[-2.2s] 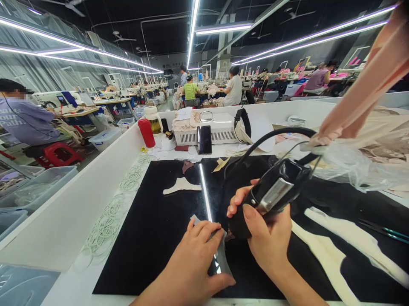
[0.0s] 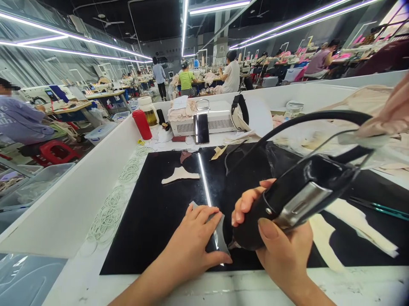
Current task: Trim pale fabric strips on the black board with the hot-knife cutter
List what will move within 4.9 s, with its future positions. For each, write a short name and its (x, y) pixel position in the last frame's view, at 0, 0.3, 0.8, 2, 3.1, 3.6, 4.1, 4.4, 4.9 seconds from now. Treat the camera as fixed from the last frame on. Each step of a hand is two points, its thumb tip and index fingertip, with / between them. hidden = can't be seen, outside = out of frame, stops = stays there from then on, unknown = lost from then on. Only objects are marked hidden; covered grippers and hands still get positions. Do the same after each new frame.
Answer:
black hot-knife cutter: (293, 200) (293, 199) (296, 196) (298, 200) (289, 193) (286, 201) (289, 210) (323, 184) (291, 180)
translucent pale fabric strip: (218, 236) (218, 237) (220, 226) (229, 241) (227, 231) (226, 232) (225, 234) (226, 232) (225, 230)
left hand: (231, 265)/(229, 216) (232, 269)/(229, 218) (207, 223)/(217, 217) (226, 262)/(234, 238) (232, 272)/(234, 234) (236, 273)/(234, 233) (235, 273)/(237, 233) (236, 266)/(232, 234) (231, 261)/(236, 232)
right hand: (257, 215)/(263, 187) (254, 214)/(262, 190) (257, 206)/(267, 184) (263, 207)/(272, 185) (253, 202)/(265, 182) (253, 210)/(262, 188) (253, 220)/(261, 196) (277, 187)/(293, 171) (258, 184)/(271, 173)

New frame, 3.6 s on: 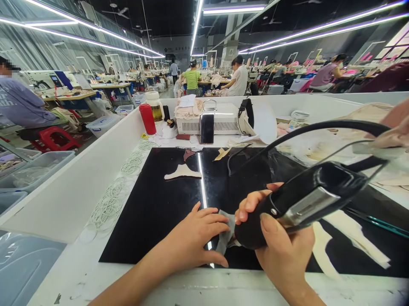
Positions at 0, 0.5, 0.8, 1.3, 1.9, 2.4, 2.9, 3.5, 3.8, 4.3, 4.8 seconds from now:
black hot-knife cutter: (297, 202) (300, 210) (332, 189) (298, 185) (302, 181) (307, 177) (298, 180) (303, 164) (339, 165) stops
translucent pale fabric strip: (225, 231) (224, 233) (225, 231) (224, 229) (224, 228) (225, 226) (224, 225) (215, 220) (220, 226) (190, 210) (182, 170)
left hand: (232, 271)/(233, 233) (231, 270)/(235, 233) (233, 264)/(231, 234) (228, 259)/(234, 232) (226, 258)/(233, 233) (225, 257)/(233, 233) (220, 247)/(231, 229) (209, 214)/(212, 218) (216, 218)/(215, 224) (197, 210)/(195, 196) (177, 169)/(179, 163)
right hand: (260, 210)/(269, 190) (260, 219)/(269, 197) (284, 190)/(302, 176) (264, 186)/(278, 177) (270, 181)/(285, 170) (277, 176)/(290, 171) (270, 177)/(279, 177) (282, 176)/(303, 158) (267, 210)/(270, 205) (200, 203)/(202, 206) (189, 169)/(186, 173)

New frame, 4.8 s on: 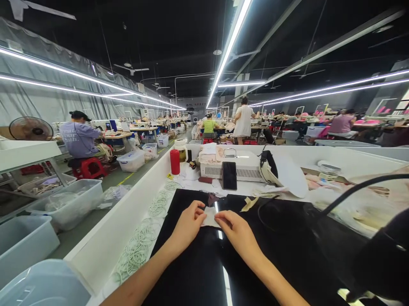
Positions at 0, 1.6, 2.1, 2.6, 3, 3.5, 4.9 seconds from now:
left hand: (205, 215)/(206, 209) (196, 229)/(204, 220) unknown
right hand: (217, 218)/(214, 222) (202, 237)/(202, 231) unknown

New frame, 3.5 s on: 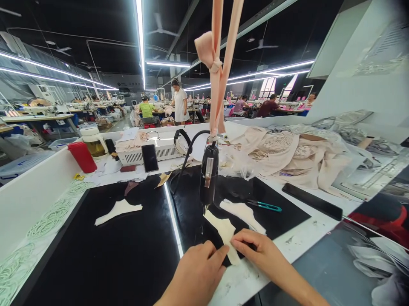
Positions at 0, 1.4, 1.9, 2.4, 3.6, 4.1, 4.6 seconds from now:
translucent pale fabric strip: (226, 233) (205, 244) (182, 263) (159, 281) (149, 269) (149, 276) (145, 283)
right hand: (232, 239)/(234, 252) (207, 246)/(206, 243) unknown

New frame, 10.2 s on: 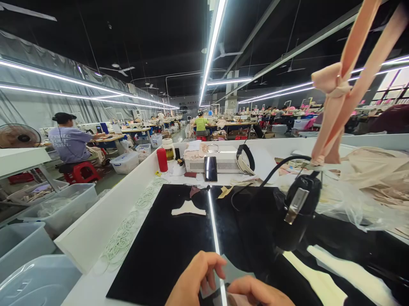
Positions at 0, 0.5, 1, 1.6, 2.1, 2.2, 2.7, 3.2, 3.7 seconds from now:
translucent pale fabric strip: (217, 295) (229, 296) (230, 289) (227, 273) (226, 276) (226, 277) (226, 277) (225, 273) (226, 269)
left hand: outside/(226, 271) (230, 295)/(218, 297) (228, 281)/(226, 279) (217, 274)/(215, 281) (216, 273)/(217, 284) (217, 273)/(217, 282) (217, 274)/(216, 282) (215, 272)/(216, 280) (222, 272)/(227, 275)

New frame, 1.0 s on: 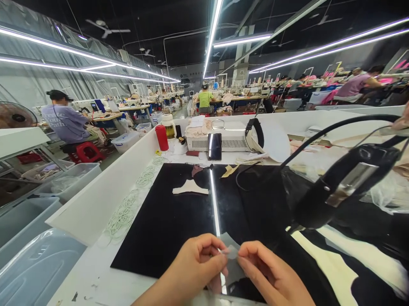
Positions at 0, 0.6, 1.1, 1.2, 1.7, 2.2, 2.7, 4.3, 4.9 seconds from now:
black hot-knife cutter: (345, 185) (345, 185) (345, 185) (345, 185) (345, 185) (345, 185) (345, 185) (345, 185) (270, 191)
translucent pale fabric strip: (231, 265) (227, 248) (227, 250) (227, 251) (226, 250) (226, 248) (227, 245) (240, 255) (241, 257)
left hand: (230, 259)/(227, 255) (217, 248)/(216, 254) (217, 248)/(217, 257) (217, 247)/(218, 255) (217, 248)/(217, 255) (216, 247)/(216, 253) (223, 248)/(228, 250) (244, 272)/(235, 255) (242, 270)/(233, 257)
right hand: (240, 255)/(240, 265) (239, 248)/(231, 245) stops

